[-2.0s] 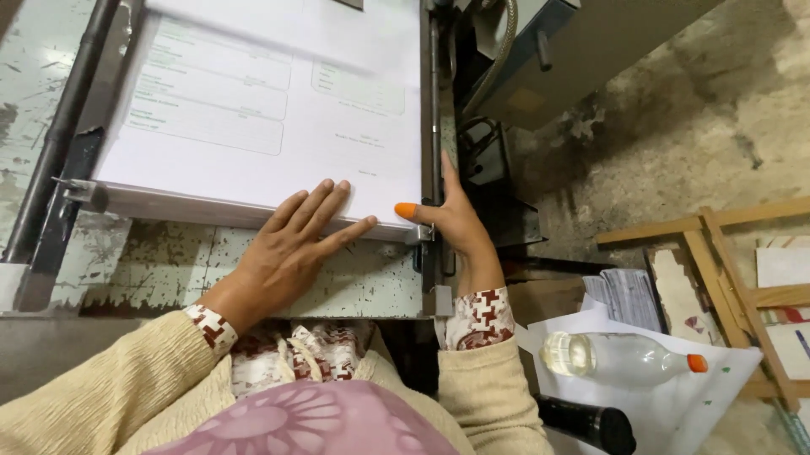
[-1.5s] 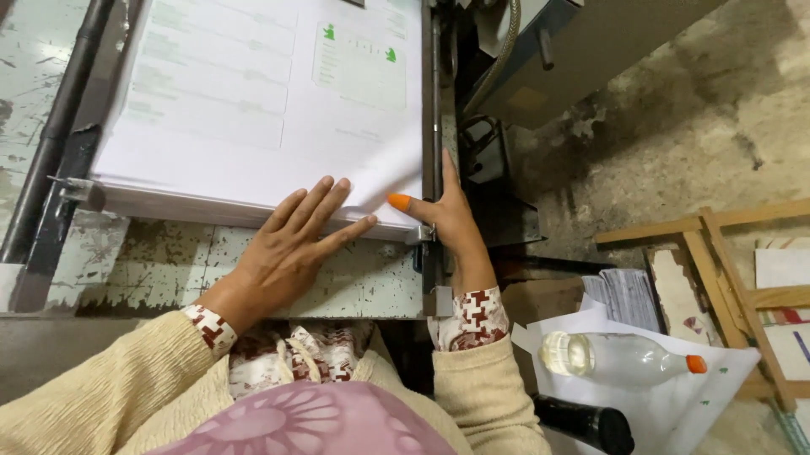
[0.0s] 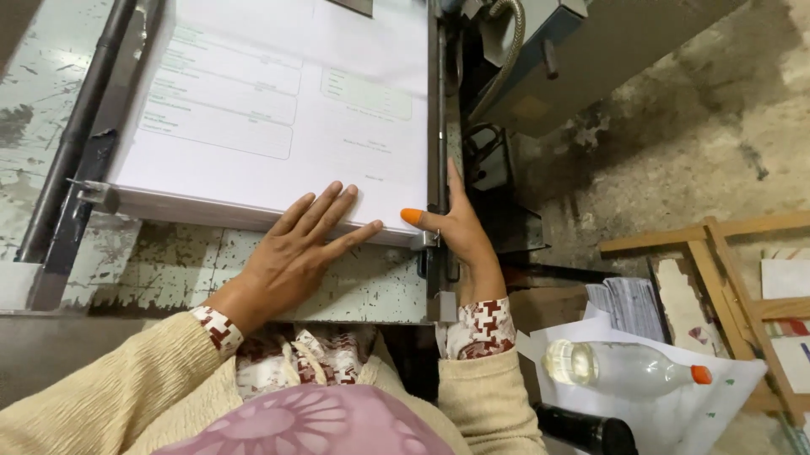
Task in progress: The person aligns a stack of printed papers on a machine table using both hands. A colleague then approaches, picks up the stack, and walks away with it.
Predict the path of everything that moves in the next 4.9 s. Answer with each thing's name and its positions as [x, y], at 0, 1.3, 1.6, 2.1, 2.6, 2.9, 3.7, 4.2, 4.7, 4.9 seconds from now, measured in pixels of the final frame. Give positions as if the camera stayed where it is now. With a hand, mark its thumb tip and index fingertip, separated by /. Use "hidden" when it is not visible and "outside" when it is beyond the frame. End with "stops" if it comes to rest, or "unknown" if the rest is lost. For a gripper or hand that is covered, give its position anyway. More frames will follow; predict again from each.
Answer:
stack of white papers with green print: [285, 101] [274, 89] [267, 97] [275, 99] [270, 96] [275, 99] [309, 79] [302, 77] [304, 82] [294, 64]
left hand: [314, 255]/[378, 223] [310, 254]/[371, 228] [309, 252]/[368, 225] [310, 241]/[350, 215] [314, 236]/[352, 219] [317, 230]/[344, 219] [296, 202]/[264, 195] [288, 194]/[260, 198] [276, 185]/[260, 195] [270, 188]/[255, 196]
right hand: [399, 215]/[451, 158] [385, 208]/[441, 156] [406, 211]/[404, 149] [413, 227]/[403, 189] [412, 212]/[395, 184] [371, 269]/[347, 241] [338, 204]/[357, 202] [335, 209]/[360, 218] [339, 205]/[360, 215] [333, 202]/[358, 214]

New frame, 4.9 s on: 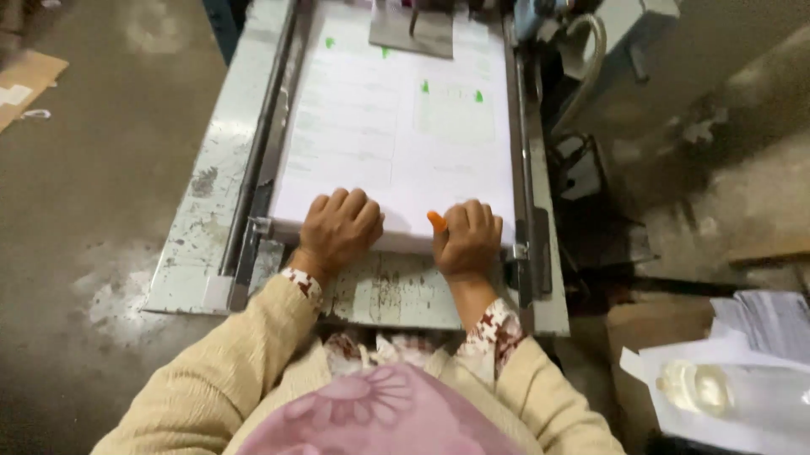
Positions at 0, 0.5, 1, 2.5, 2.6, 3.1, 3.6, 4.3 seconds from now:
stack of white papers with green print: [396, 126] [390, 150] [383, 148] stops
left hand: [378, 223]/[367, 231] [379, 273]/[398, 242] [383, 277]/[408, 242] [388, 279]/[421, 246] [388, 280]/[421, 244] [388, 282]/[429, 251] [391, 281]/[425, 247] [392, 281]/[431, 249]
right hand: [428, 232]/[449, 242] [443, 230]/[442, 234] [513, 240]/[539, 193] [492, 242]/[528, 180] [497, 243]/[530, 181] [481, 244]/[534, 178] [475, 244]/[522, 180] [473, 243]/[530, 177]

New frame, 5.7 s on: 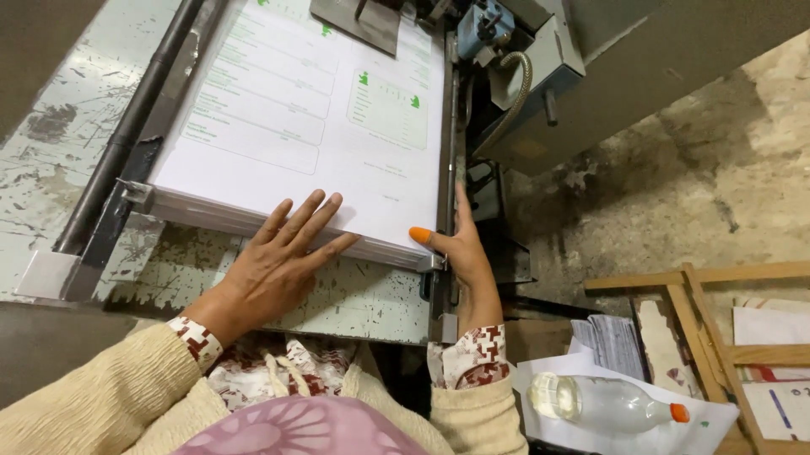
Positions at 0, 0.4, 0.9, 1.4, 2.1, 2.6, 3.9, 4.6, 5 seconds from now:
left hand: [307, 268]/[356, 234] [304, 268]/[354, 232] [303, 268]/[353, 230] [305, 264]/[345, 221] [303, 268]/[357, 236] stops
right hand: [404, 230]/[460, 178] [399, 225]/[459, 173] [420, 233]/[464, 182] [427, 229]/[462, 184] [402, 231]/[461, 181] stops

